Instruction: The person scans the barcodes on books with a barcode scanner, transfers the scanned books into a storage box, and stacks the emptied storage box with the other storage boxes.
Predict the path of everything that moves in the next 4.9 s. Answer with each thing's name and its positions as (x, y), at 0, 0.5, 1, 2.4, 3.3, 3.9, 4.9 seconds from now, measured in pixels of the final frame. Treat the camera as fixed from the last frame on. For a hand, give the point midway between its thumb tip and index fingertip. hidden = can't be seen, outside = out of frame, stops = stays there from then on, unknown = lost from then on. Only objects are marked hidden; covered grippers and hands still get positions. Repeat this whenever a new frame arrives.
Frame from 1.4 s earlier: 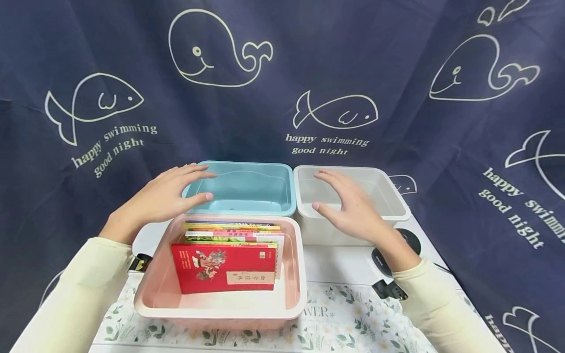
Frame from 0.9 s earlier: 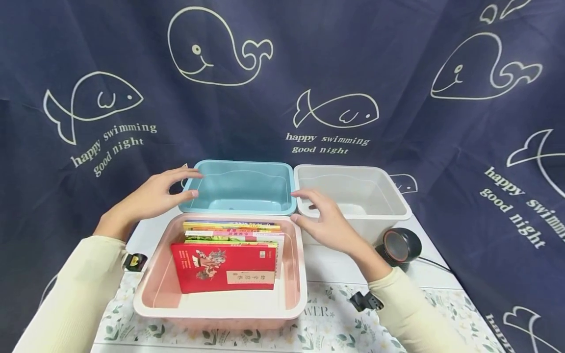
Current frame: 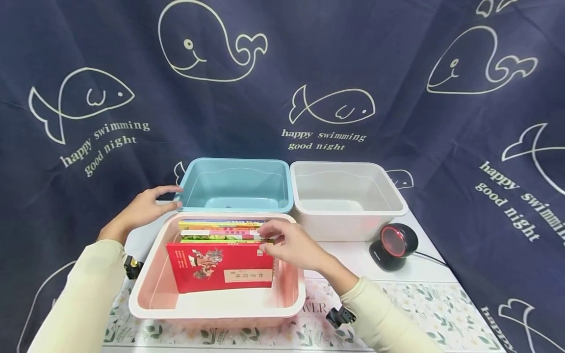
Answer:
red book: (222, 267) (221, 266) (221, 266) (226, 267) (249, 210) (324, 211) (377, 266)
right hand: (266, 241) (263, 245) (261, 248) (247, 249) (289, 200) (363, 206) (418, 263)

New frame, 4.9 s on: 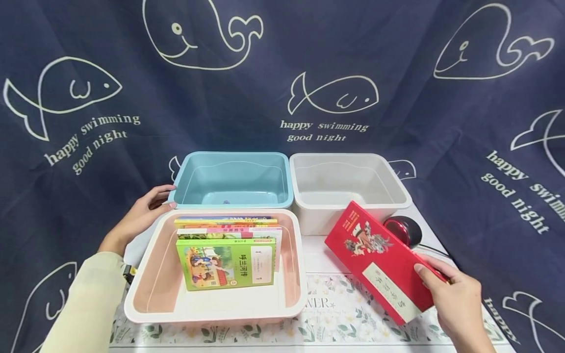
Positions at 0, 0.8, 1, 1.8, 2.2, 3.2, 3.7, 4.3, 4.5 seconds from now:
red book: (381, 262) (393, 278) (391, 276) (376, 224) (356, 194) (250, 170) (230, 174) (229, 193) (225, 196)
right hand: (423, 258) (439, 281) (435, 277) (420, 221) (400, 187) (282, 149) (261, 152) (256, 183) (254, 191)

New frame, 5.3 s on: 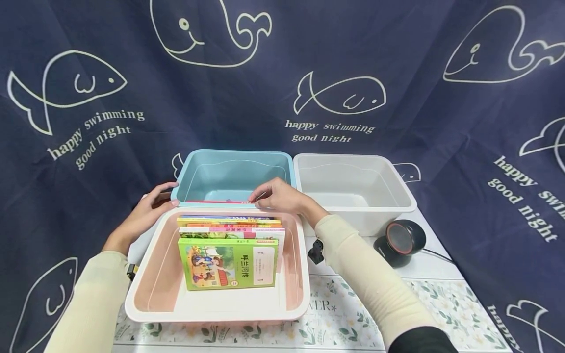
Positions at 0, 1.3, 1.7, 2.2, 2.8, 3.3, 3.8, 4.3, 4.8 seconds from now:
green book: (230, 264) (230, 264) (228, 267) (222, 269) (223, 273) (229, 248) (248, 218) (301, 206) (348, 217)
right hand: (257, 204) (269, 240) (259, 248) (247, 253) (245, 253) (260, 230) (287, 204) (341, 197) (392, 215)

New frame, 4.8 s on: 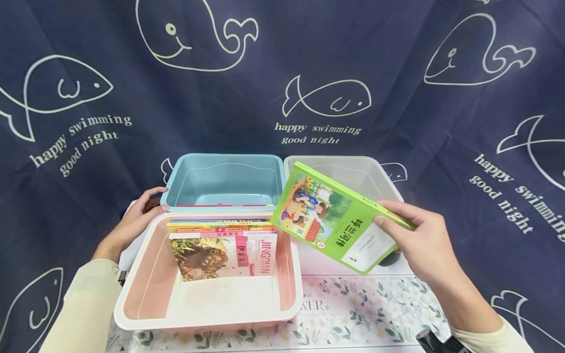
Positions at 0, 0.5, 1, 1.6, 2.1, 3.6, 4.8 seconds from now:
green book: (337, 217) (367, 239) (376, 266) (390, 279) (380, 261) (306, 160) (237, 170)
right hand: (379, 212) (409, 239) (415, 266) (428, 283) (423, 261) (346, 149) (266, 156)

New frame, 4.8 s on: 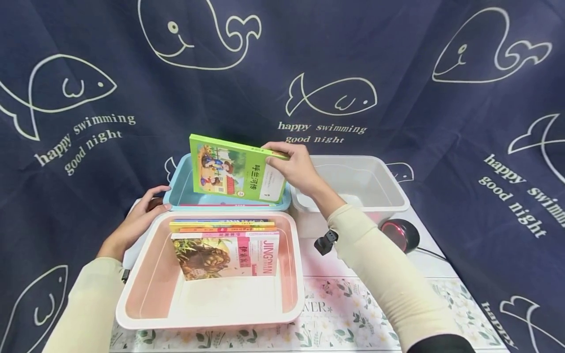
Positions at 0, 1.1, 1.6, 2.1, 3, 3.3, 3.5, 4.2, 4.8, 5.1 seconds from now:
green book: (239, 170) (227, 196) (224, 196) (224, 198) (229, 202) stops
pink and white book with a lion cover: (227, 256) (227, 256) (227, 256) (227, 256) (227, 256) (227, 256) (227, 256) (227, 256) (218, 262) (217, 263)
right hand: (269, 155) (254, 195) (250, 196) (248, 199) (256, 193) (268, 202) (272, 217) (260, 235) (248, 239) (248, 242)

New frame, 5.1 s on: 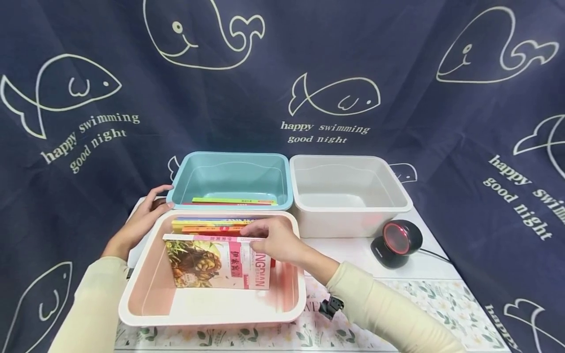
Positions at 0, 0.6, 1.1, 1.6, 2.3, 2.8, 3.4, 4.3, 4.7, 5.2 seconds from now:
pink and white book with a lion cover: (219, 262) (219, 262) (224, 264) (220, 260) (226, 231) (253, 205) (308, 209) (369, 230) (383, 255) (377, 282)
right hand: (250, 241) (248, 246) (251, 241) (251, 233) (266, 208) (298, 187) (355, 195) (425, 228) (432, 252) (420, 278)

